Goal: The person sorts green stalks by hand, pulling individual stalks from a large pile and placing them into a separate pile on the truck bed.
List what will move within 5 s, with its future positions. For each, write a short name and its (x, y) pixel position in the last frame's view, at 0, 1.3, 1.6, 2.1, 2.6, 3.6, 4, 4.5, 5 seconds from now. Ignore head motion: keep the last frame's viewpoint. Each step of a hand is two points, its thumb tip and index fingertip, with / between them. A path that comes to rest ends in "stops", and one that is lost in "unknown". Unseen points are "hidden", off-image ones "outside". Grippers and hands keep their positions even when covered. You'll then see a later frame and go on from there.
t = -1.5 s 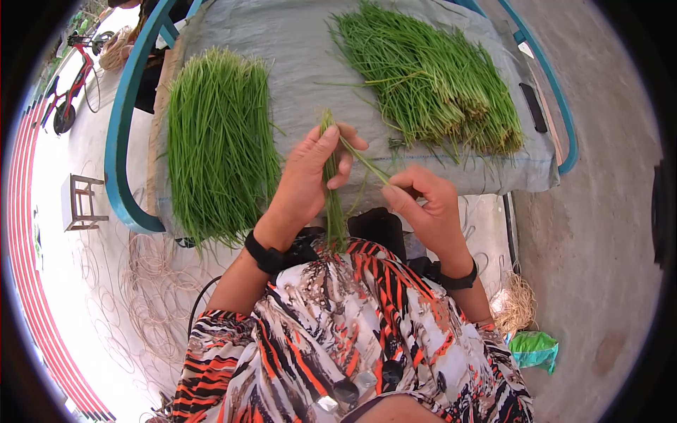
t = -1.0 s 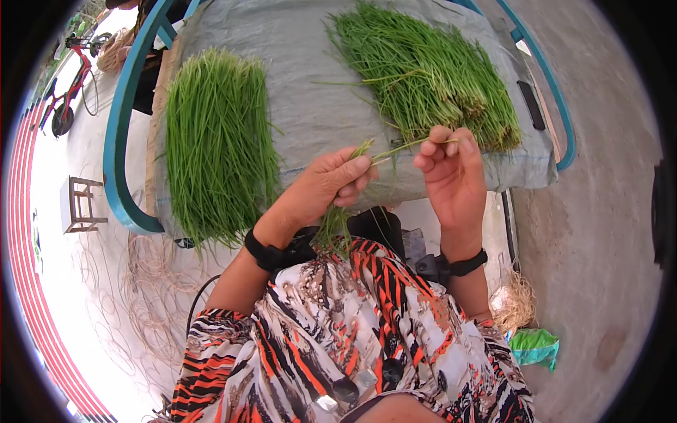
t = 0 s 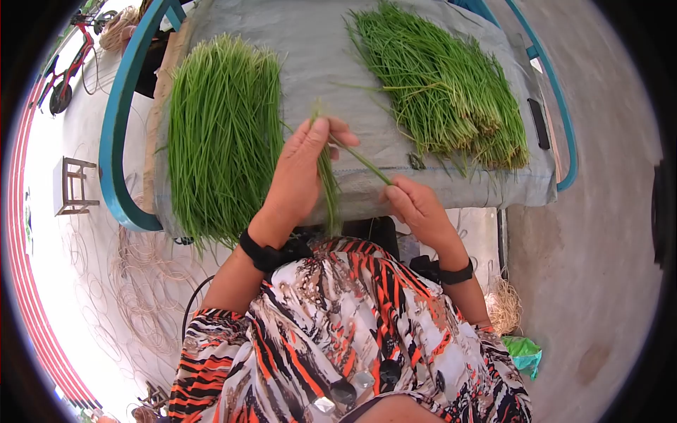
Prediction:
small bunch of green stalks: (326, 169) (335, 166) (335, 166) (358, 166) (359, 167) (372, 185) (365, 168) (365, 168) (404, 190)
small dark green leaf scrap: (416, 162) (422, 169) (454, 197) hidden hidden hidden hidden hidden hidden
left hand: (320, 120)/(339, 127) (318, 112)/(334, 117) (318, 115)/(333, 118) (352, 116)/(363, 124) (355, 118)/(365, 127) (405, 169)/(402, 184) (374, 125)/(391, 139) (382, 134)/(393, 147) (426, 181)/(426, 184)
right hand: (387, 192)/(383, 204) (425, 180)/(425, 179) (456, 207)/(457, 203) (425, 167)/(431, 160) (430, 169)/(428, 174) (438, 170)/(435, 171) (462, 191)/(465, 184) (453, 151)/(454, 150) (448, 196)/(444, 197)

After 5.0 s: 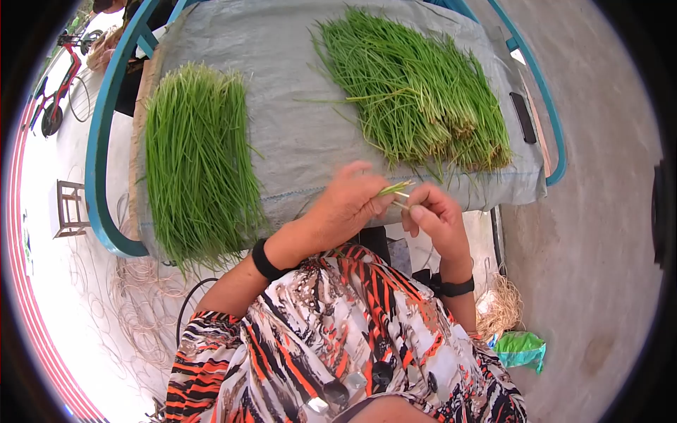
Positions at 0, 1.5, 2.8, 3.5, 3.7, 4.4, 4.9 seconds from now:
small bunch of green stalks: (365, 207) (319, 176) (310, 178) (303, 172) stops
left hand: (387, 196)/(389, 199) (300, 123)/(310, 127) (288, 120)/(289, 129) (283, 121)/(286, 127) (282, 120)/(287, 127) (284, 121)/(291, 129) (284, 120)/(293, 127)
right hand: (413, 210)/(410, 211) (364, 199)/(355, 211) (333, 209)/(342, 192) (347, 184)/(339, 165) (345, 177)/(326, 154) (331, 188)/(324, 172) (335, 175)/(329, 169)

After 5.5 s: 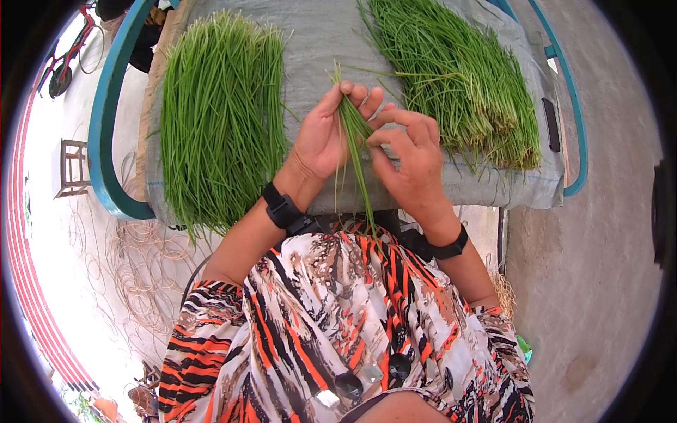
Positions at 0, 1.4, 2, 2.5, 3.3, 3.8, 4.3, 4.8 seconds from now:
small bunch of green stalks: (352, 140) (368, 152) (367, 152) (365, 158) (365, 156) (366, 151) (377, 148) (373, 151)
left hand: (332, 81)/(344, 88) (366, 92)/(385, 111) (372, 103)/(389, 110) (381, 112)/(384, 118) (369, 103)/(377, 109) (344, 91)/(355, 91) (350, 91)/(362, 90) (354, 97)/(364, 98)
right hand: (381, 149)/(379, 139) (416, 119)/(406, 120) (401, 119)/(400, 110) (391, 124)/(395, 127) (382, 159)/(384, 160) (408, 219)/(412, 212) (392, 218)/(407, 206) (400, 193)/(395, 196)

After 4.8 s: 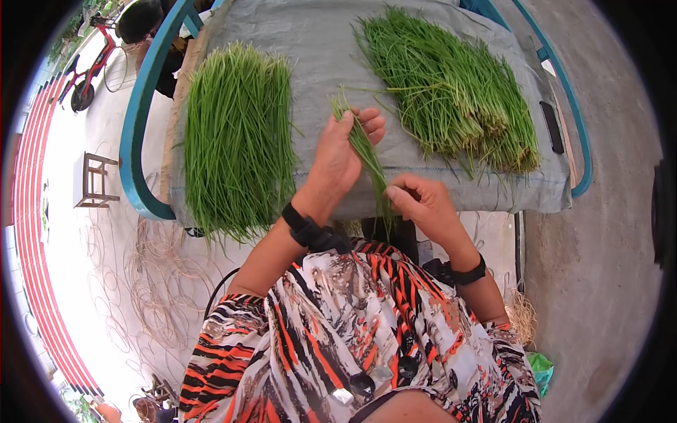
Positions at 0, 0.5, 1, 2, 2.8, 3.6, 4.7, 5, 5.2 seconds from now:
small bunch of green stalks: (366, 157) (360, 166) (365, 164) (397, 192) (359, 176) (373, 175) (394, 181) (393, 177) (389, 177)
left hand: (347, 111)/(356, 112) (350, 108)/(358, 111) (353, 109)/(366, 116) (401, 184)/(418, 171) (365, 127)/(378, 137) (398, 155)/(403, 143) (416, 178)/(421, 179) (414, 176)/(423, 172) (413, 176)/(419, 178)
right hand: (392, 192)/(390, 197) (402, 215)/(407, 210) (443, 143)/(451, 142) (431, 173)/(430, 179) (459, 144)/(461, 144) (436, 180)/(442, 177) (426, 178)/(427, 172) (421, 174)/(423, 172) (417, 173)/(420, 172)

